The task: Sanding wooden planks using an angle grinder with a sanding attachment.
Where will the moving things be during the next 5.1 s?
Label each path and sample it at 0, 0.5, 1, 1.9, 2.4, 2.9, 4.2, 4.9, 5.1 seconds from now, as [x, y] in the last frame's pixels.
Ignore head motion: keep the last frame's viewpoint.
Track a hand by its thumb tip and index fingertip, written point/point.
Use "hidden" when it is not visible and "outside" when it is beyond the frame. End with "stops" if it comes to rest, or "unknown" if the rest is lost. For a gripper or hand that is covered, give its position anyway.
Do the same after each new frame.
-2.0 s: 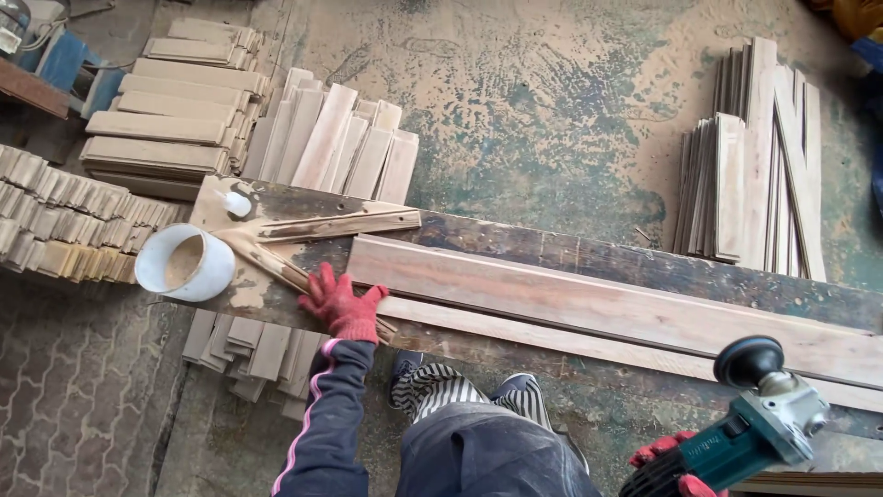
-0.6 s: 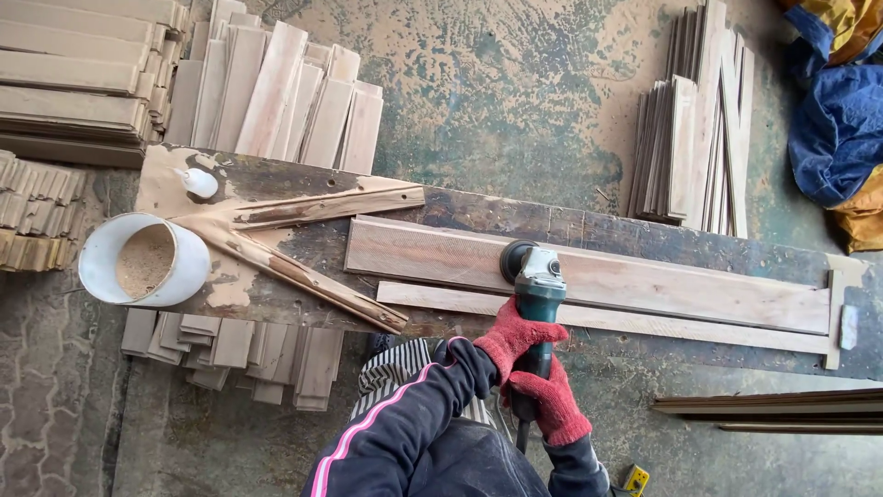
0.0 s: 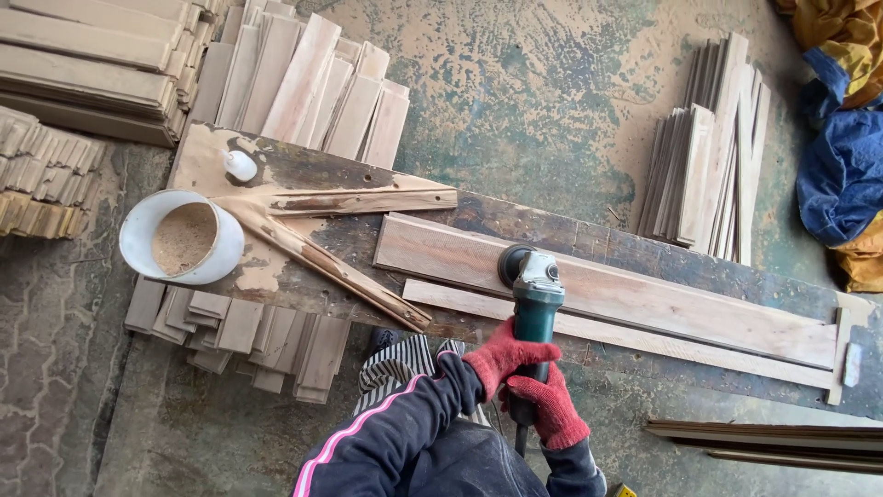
teal angle grinder with sanding disc: [534, 306] [498, 289] [443, 269] [507, 289] [601, 309] [475, 270] [655, 317] [607, 299] [548, 289]
left hand: [552, 355]/[544, 331] [514, 342]/[507, 317] [467, 315]/[456, 291] [529, 332]/[514, 307] [613, 356]/[602, 332] [505, 308]/[487, 287] [675, 366]/[659, 341] [628, 350]/[614, 324] [574, 336]/[556, 309]
right hand: [515, 385]/[518, 364] [489, 368]/[495, 339] [431, 348]/[443, 325] [487, 363]/[496, 346] [574, 370]/[571, 348] [459, 355]/[472, 333] [629, 381]/[621, 360] [590, 370]/[585, 349] [534, 369]/[540, 349]

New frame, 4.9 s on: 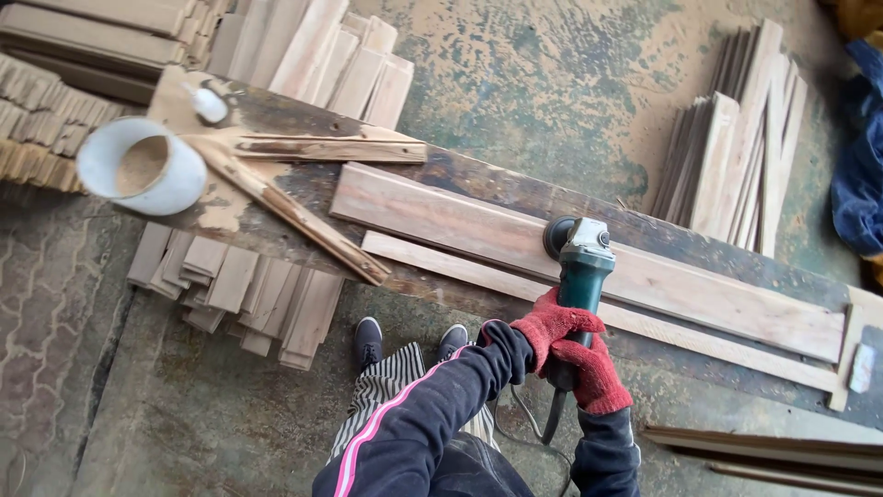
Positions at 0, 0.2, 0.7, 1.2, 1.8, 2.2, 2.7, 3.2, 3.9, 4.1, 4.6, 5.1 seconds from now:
teal angle grinder with sanding disc: [581, 277] [519, 262] [397, 222] [424, 234] [633, 300] [622, 303] [491, 287] [389, 255] [387, 256] [383, 244] [487, 258] [419, 232]
left hand: [594, 327]/[586, 302] [540, 309]/[528, 285] [432, 262]/[421, 243] [455, 277]/[442, 255] [637, 324]/[620, 317] [633, 355]/[622, 329] [503, 340]/[498, 308] [422, 291]/[413, 271] [424, 294]/[412, 273] [411, 277]/[406, 265] [491, 311]/[491, 280] [457, 274]/[444, 257]
right hand: [561, 350]/[559, 330] [497, 342]/[507, 323] [364, 306]/[388, 287] [405, 320]/[423, 299] [593, 373]/[607, 356] [596, 374]/[591, 352] [484, 364]/[485, 344] [384, 341]/[394, 312] [380, 335]/[394, 313] [380, 328]/[397, 308] [475, 333]/[480, 312] [400, 315]/[421, 296]

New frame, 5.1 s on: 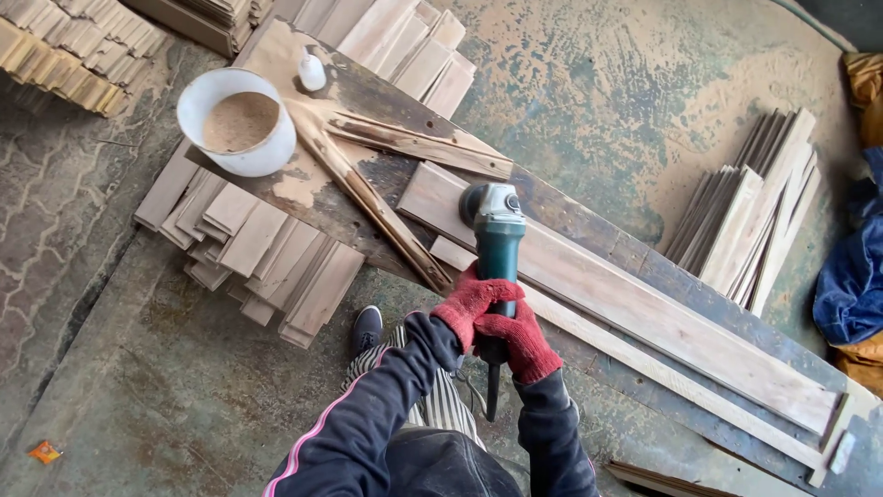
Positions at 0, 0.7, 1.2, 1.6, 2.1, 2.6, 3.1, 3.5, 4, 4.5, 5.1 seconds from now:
teal angle grinder with sanding disc: [497, 243] [672, 341] [640, 324] [544, 284] [450, 240] [463, 246] [454, 257] [456, 252] [451, 251] [468, 246] [513, 258]
left hand: [526, 292]/[509, 271] [686, 393]/[669, 367] [653, 376]/[639, 349] [555, 334]/[547, 310] [477, 279]/[465, 261] [491, 288]/[480, 265] [481, 302]/[469, 280] [473, 303]/[469, 274] [481, 291]/[465, 271] [491, 287]/[479, 266] [519, 310]/[518, 288]
right hand: [466, 321]/[482, 305] [633, 404]/[630, 379] [606, 389]/[603, 367] [524, 355]/[521, 337] [424, 325]/[438, 311] [432, 326]/[444, 317] [427, 341]/[444, 326] [445, 332]/[450, 310] [427, 332]/[441, 318] [433, 318]/[448, 309] [485, 332]/[489, 313]

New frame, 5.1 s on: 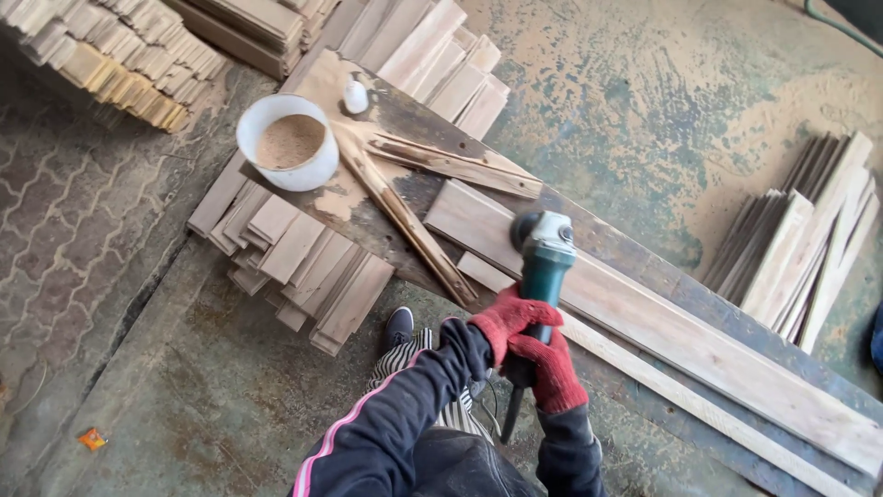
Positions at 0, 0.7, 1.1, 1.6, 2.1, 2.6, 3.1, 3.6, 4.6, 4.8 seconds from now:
teal angle grinder with sanding disc: [544, 269] [605, 309] [502, 252] [599, 299] [709, 355] [642, 319] [503, 254] [532, 269] [510, 263] [508, 258]
left hand: [551, 320]/[549, 299] [611, 358]/[603, 334] [518, 286]/[508, 272] [609, 348]/[593, 324] [701, 395]/[678, 368] [646, 345]/[627, 339] [524, 288]/[506, 273] [548, 310]/[534, 293] [527, 298]/[513, 284] [526, 294]/[513, 279]
right hand: [517, 343]/[521, 324] [566, 372]/[566, 353] [470, 325]/[487, 307] [560, 370]/[574, 353] [672, 409]/[686, 398] [605, 387]/[616, 374] [483, 329]/[491, 313] [493, 346]/[505, 332] stops

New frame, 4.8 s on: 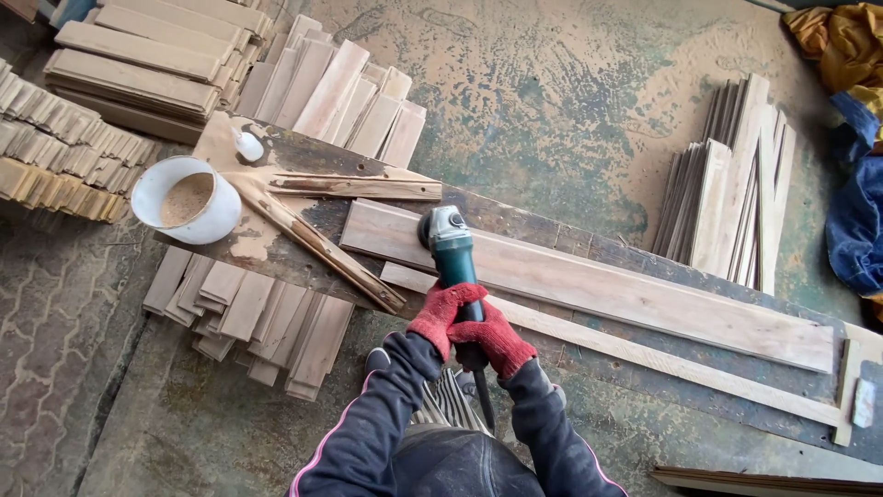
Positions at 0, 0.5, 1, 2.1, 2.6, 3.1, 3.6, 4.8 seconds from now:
teal angle grinder with sanding disc: [454, 258] [610, 306] [524, 300] [582, 315] [518, 302] [400, 265] [532, 289] [608, 303]
left hand: [479, 289]/[468, 279] [625, 346]/[612, 333] [542, 342]/[533, 323] [594, 356]/[584, 340] [535, 345]/[527, 327] [427, 295]/[419, 285] [553, 321]/[539, 307] [631, 342]/[613, 329]
right hand: [448, 342]/[460, 323] [587, 368]/[577, 355] [510, 371]/[508, 353] [556, 378]/[550, 365] [502, 374]/[503, 356] [388, 343]/[403, 326] [505, 365]/[515, 346] [593, 365]/[583, 355]

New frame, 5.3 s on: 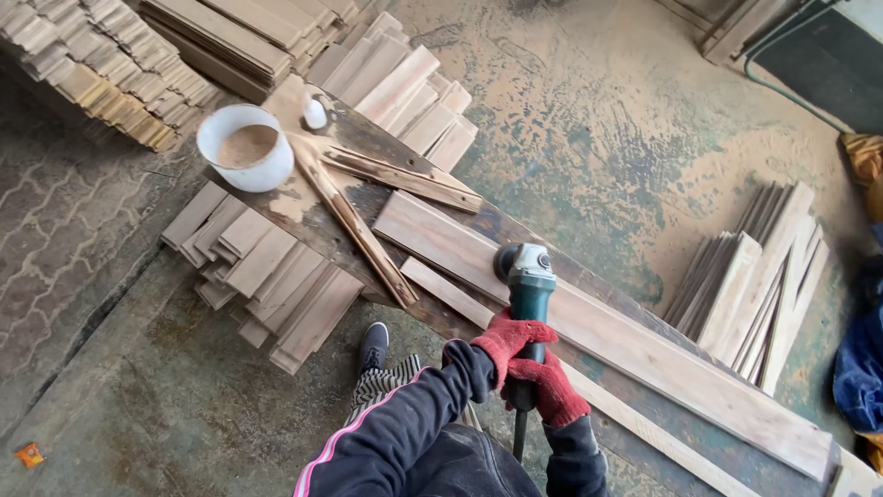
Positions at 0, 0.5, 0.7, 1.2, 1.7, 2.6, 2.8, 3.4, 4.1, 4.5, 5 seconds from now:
teal angle grinder with sanding disc: [528, 297] [425, 247] [453, 264] [481, 274] [545, 298] [585, 318] [555, 310] [447, 269] [504, 302] [538, 324] [474, 293]
left hand: [547, 335]/[537, 323] [449, 280]/[438, 270] [477, 296]/[467, 286] [502, 302]/[494, 297] [561, 324]/[551, 315] [601, 345]/[590, 333] [574, 336]/[565, 326] [472, 294]/[464, 289] [521, 331]/[514, 319] [552, 351]/[543, 337] [500, 320]/[483, 308]
right hand: [515, 366]/[513, 357] [412, 322]/[423, 308] [435, 336]/[447, 324] [471, 343]/[471, 329] [517, 360]/[515, 354] [553, 377]/[546, 375] [529, 376]/[525, 368] [435, 341]/[443, 324] [494, 355]/[485, 354] [520, 376]/[507, 377] [462, 342]/[469, 345]

